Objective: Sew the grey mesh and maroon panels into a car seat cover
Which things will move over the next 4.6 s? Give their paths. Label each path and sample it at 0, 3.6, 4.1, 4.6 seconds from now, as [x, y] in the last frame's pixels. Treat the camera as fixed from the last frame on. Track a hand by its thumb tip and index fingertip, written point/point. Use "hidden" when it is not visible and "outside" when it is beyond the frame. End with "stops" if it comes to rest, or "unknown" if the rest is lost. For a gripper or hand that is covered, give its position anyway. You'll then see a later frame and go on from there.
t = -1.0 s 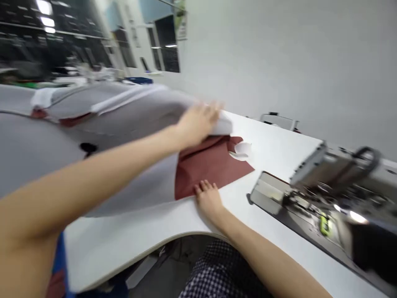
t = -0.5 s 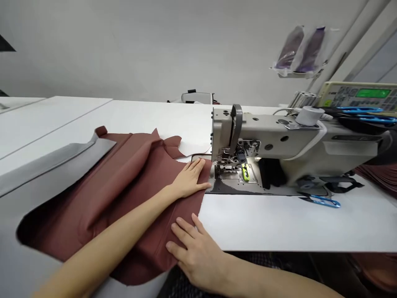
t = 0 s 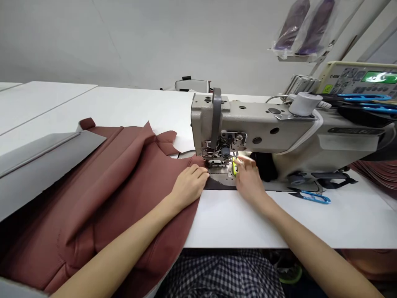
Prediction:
maroon and grey car seat cover: [99, 203] hidden [113, 206] [113, 206]

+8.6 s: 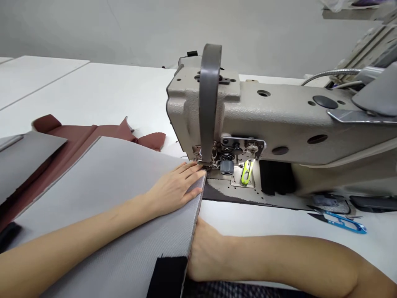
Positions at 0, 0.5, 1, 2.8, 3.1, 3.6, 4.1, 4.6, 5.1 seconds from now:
maroon and grey car seat cover: [65, 149] [80, 154] [86, 153] outside [47, 145] [78, 147] [65, 144] [71, 143] [55, 152]
grey mesh panel with black strips: [109, 223] [111, 225] [117, 217] [99, 203] [114, 192] [121, 195] [123, 188] stops
left hand: [201, 189]/[204, 175] [195, 205]/[200, 194] [198, 196]/[204, 193] unknown
right hand: [184, 256]/[186, 264] [177, 272]/[173, 274] [189, 254]/[192, 261] [183, 243]/[186, 247] [180, 256]/[184, 262] [181, 258]/[181, 255] [192, 239]/[188, 240] [224, 210]/[213, 212] [236, 171]/[234, 172]

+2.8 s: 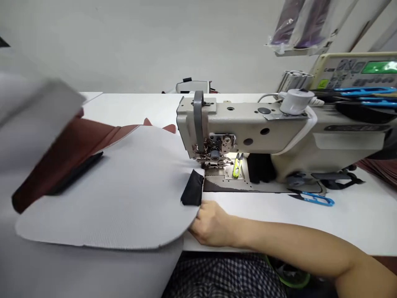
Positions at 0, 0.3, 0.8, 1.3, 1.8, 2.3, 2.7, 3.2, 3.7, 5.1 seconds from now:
maroon and grey car seat cover: [62, 157] [95, 153] [115, 152] [106, 151] [110, 150] [99, 157] [99, 157] [107, 154] [115, 154] [106, 154]
grey mesh panel with black strips: [124, 195] [132, 189] [138, 190] [140, 185] [140, 185] [140, 185] [139, 181] [143, 176] [141, 177] [143, 172]
right hand: [188, 222]/[191, 227] [187, 237]/[191, 242] [188, 234]/[187, 233] [195, 221]/[192, 223] [218, 193]/[210, 196] [226, 165]/[225, 167] [227, 165]/[224, 168] [218, 178]/[205, 174] [211, 175]/[198, 174] [213, 182]/[203, 179]

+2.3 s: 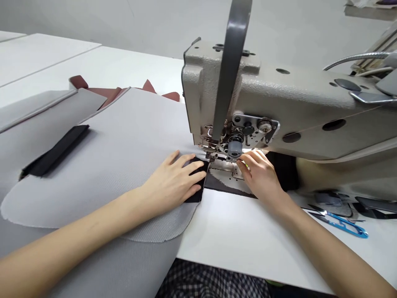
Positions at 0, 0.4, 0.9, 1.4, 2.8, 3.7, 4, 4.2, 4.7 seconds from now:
maroon and grey car seat cover: [59, 116] [60, 117] [71, 114] [82, 116] [73, 115] outside outside [28, 196] [85, 166]
grey mesh panel with black strips: [124, 166] [124, 160] [128, 155] [126, 155] [130, 149] [138, 150] [138, 150] [138, 150] [183, 153]
left hand: [198, 184]/[203, 177] [200, 178]/[206, 170] [204, 180]/[205, 172] [190, 184]/[195, 189] [198, 174]/[201, 170] [114, 201]/[98, 202] unknown
right hand: [238, 161]/[236, 163] [240, 160]/[235, 164] [225, 174]/[210, 167] [216, 169]/[200, 164] [218, 177]/[205, 171] [208, 259]/[209, 269] outside outside [196, 226]/[187, 218]

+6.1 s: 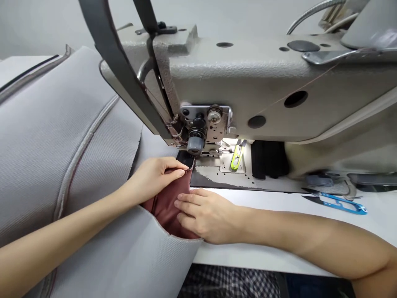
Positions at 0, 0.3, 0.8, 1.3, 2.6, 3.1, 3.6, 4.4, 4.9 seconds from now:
maroon and grey car seat cover: [78, 161] [79, 164] [73, 166] [79, 162] [70, 222] [84, 196] [50, 174] [77, 163] [75, 165]
grey mesh panel with black strips: [155, 149] [156, 154] [153, 153] [152, 149] [148, 137] [148, 137] [162, 149] [180, 165] [172, 156]
left hand: [184, 171]/[188, 171] [174, 185]/[184, 182] [173, 187]/[183, 183] [180, 178]/[187, 176] unknown
right hand: [187, 224]/[183, 217] [186, 226]/[185, 219] [193, 220]/[182, 215] [195, 203]/[180, 199] [206, 227]/[189, 220] [182, 230]/[183, 222] [182, 220]/[180, 208] [186, 218]/[189, 211] [185, 206]/[185, 199]

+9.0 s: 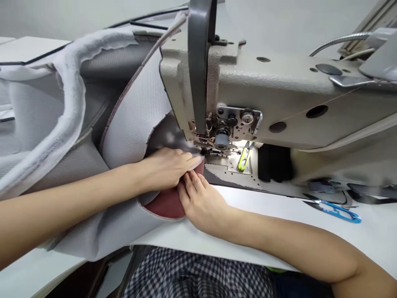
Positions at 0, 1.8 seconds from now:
maroon and grey car seat cover: [93, 145] [88, 131]
grey mesh panel with black strips: [174, 142] [188, 157]
left hand: [183, 168]/[191, 167] [172, 185]/[178, 184]
right hand: [184, 201]/[180, 182] [159, 241]/[164, 244]

